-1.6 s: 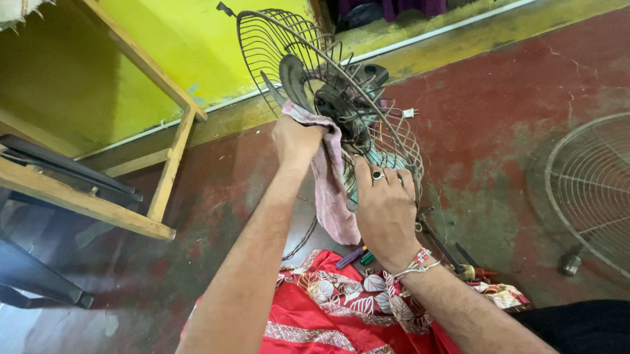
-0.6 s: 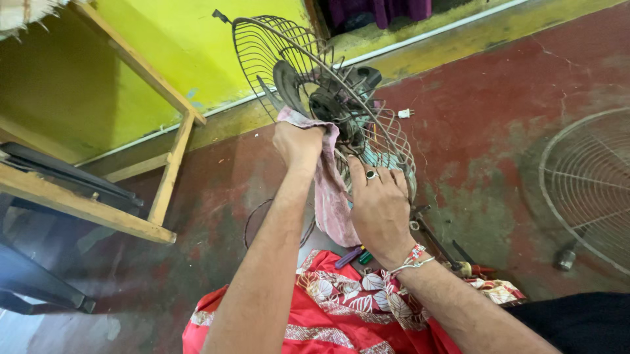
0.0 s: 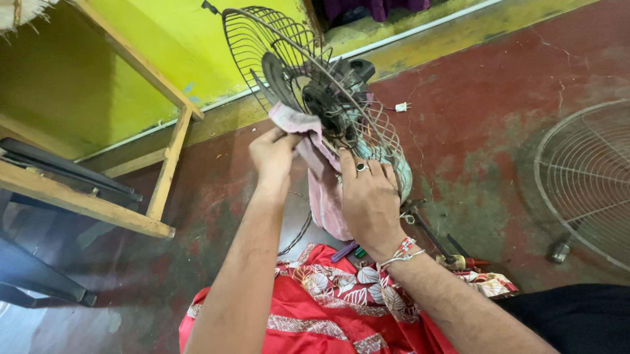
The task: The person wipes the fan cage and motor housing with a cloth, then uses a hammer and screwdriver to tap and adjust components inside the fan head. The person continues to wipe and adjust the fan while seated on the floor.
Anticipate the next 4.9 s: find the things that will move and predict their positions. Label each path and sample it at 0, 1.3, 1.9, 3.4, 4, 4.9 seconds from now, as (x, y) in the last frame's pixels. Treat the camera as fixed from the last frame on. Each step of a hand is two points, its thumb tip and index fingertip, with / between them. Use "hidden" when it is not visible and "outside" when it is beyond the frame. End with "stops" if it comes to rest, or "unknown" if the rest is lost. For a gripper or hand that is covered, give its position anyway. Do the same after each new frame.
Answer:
pink cloth: (320, 167) (328, 191) (331, 193) (300, 163) (306, 167) (327, 192)
left hand: (299, 133)/(298, 122) (325, 123)/(319, 124) (331, 131)/(324, 127) (272, 104)/(264, 102) (303, 131)/(302, 136) (327, 123)/(317, 130)
right hand: (344, 177)/(343, 148) (345, 184)/(343, 154) (349, 188)/(345, 161) (349, 185)/(340, 155) (346, 188)/(338, 158) (351, 187)/(344, 155)

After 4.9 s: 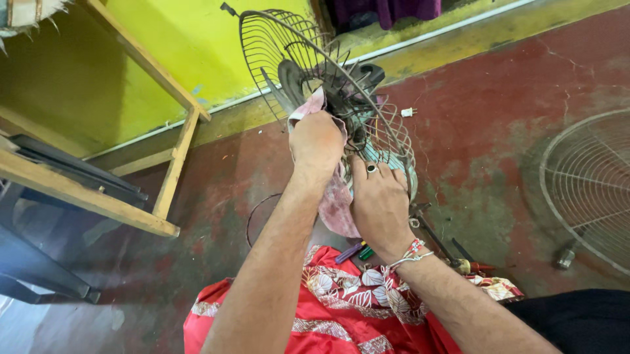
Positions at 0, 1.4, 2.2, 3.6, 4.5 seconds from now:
pink cloth: (335, 192) (331, 191) (316, 165) (317, 154) (304, 135)
left hand: (337, 124)/(327, 130) (332, 126)/(323, 125) (292, 145)/(297, 134) (324, 142)/(313, 144) (321, 139)/(316, 148)
right hand: (361, 186)/(354, 154) (361, 184)/(356, 156) (353, 179)/(355, 155) (360, 177)/(354, 145) (316, 203)/(309, 184)

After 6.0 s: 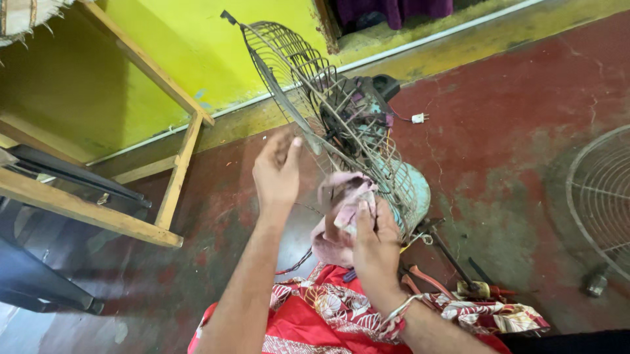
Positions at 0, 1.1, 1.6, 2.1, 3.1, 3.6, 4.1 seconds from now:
pink cloth: (339, 211) (322, 234) (323, 235) (326, 233) (328, 221) (328, 232) (333, 238)
left hand: (298, 140)/(288, 132) (313, 121)/(302, 106) (311, 120)/(299, 104) (309, 119)/(303, 108) (312, 119)/(307, 112) (316, 120)/(308, 118) (318, 120)/(307, 114)
right hand: (362, 204)/(353, 208) (326, 171)/(327, 157) (336, 164)/(322, 161) (338, 163)/(324, 163) (330, 177)/(329, 149) (319, 183)/(335, 147) (331, 172)/(326, 154)

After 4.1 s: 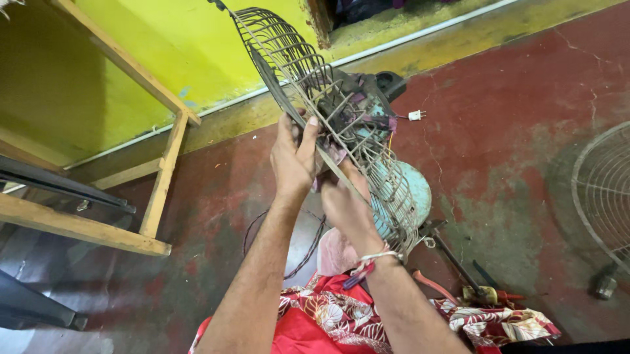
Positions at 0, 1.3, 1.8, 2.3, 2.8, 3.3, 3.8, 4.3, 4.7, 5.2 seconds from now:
table fan with wire cage and blue base: (352, 128) (357, 131) (355, 128) (355, 134) (352, 132) (347, 134) (317, 158) (317, 158) (344, 137) (354, 135)
pink cloth: (335, 248) (336, 242) (334, 252) (335, 255) (338, 213) (325, 224) (290, 257) (415, 344) (521, 300) (610, 224)
left hand: (314, 121)/(301, 114) (312, 124)/(301, 113) (312, 124)/(298, 110) (317, 126)/(303, 116) (310, 124)/(302, 113) (304, 136)/(297, 123) (327, 217)/(330, 200) (360, 220)/(354, 219) (387, 155)/(373, 165) (380, 168)/(352, 166)
right hand: (330, 177)/(324, 156) (355, 202)/(351, 178) (335, 179)/(329, 155) (341, 176)/(332, 155) (343, 218)/(341, 194) (348, 239)/(337, 213) (331, 258)/(314, 233) (509, 157)/(508, 132) (595, 115)/(606, 87) outside

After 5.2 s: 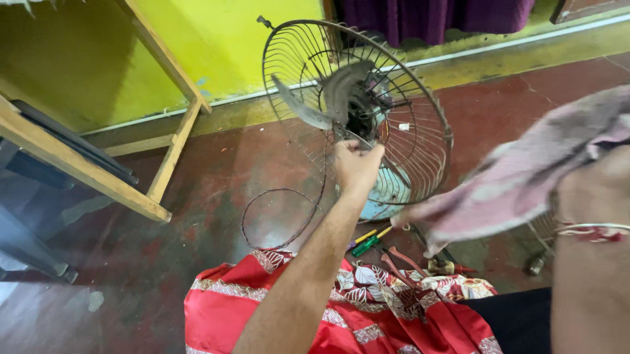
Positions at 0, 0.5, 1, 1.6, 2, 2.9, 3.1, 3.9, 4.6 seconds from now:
pink cloth: (522, 172) (503, 170) (437, 210) (435, 204) stops
purple-handled screwdriver: (358, 241) (358, 241) (358, 241) (358, 241) (358, 241) (355, 230) (354, 231) (317, 214) (297, 78)
small metal hammer: (421, 239) (421, 239) (421, 239) (421, 239) (425, 242) (434, 250) (433, 248) (412, 218) (448, 117)
left hand: (378, 146)/(355, 144) (349, 159)/(337, 149) (343, 153)/(349, 145) (340, 154)/(342, 141) (335, 160)/(339, 150) (358, 238)/(356, 230) (356, 243)/(351, 236) (326, 217)/(317, 214) (283, 88)/(272, 72)
right hand: (593, 104)/(601, 84) (522, 147)/(522, 122) (437, 184)/(441, 178) (405, 212)/(407, 203) (417, 244)/(406, 227) (417, 241)/(425, 245) (419, 237)/(430, 231) (435, 229)/(435, 231) (453, 145)/(442, 152)

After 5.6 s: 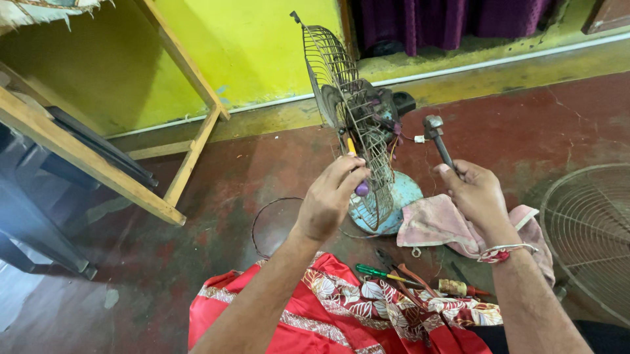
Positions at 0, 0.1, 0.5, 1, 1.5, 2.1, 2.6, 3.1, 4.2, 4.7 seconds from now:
purple-handled screwdriver: (357, 172) (344, 169) (248, 47) (379, 51) (388, 37) (368, 66) (365, 72) (357, 70) stops
small metal hammer: (440, 144) (439, 140) (435, 120) (440, 114) (427, 119) (415, 127) (416, 128) stops
left hand: (353, 187)/(364, 171) (344, 180)/(348, 166) (248, 45)/(228, 28) outside (408, 37)/(397, 2) (390, 57)/(385, 21) (389, 58)/(377, 29) (381, 60)/(366, 39) (380, 59)/(368, 38) (374, 55)/(368, 41)
right hand: (441, 170)/(436, 174) (439, 168)/(434, 173) (440, 147)/(428, 148) (444, 142)/(434, 139) (435, 150)/(426, 147) (425, 154)/(416, 151) stops

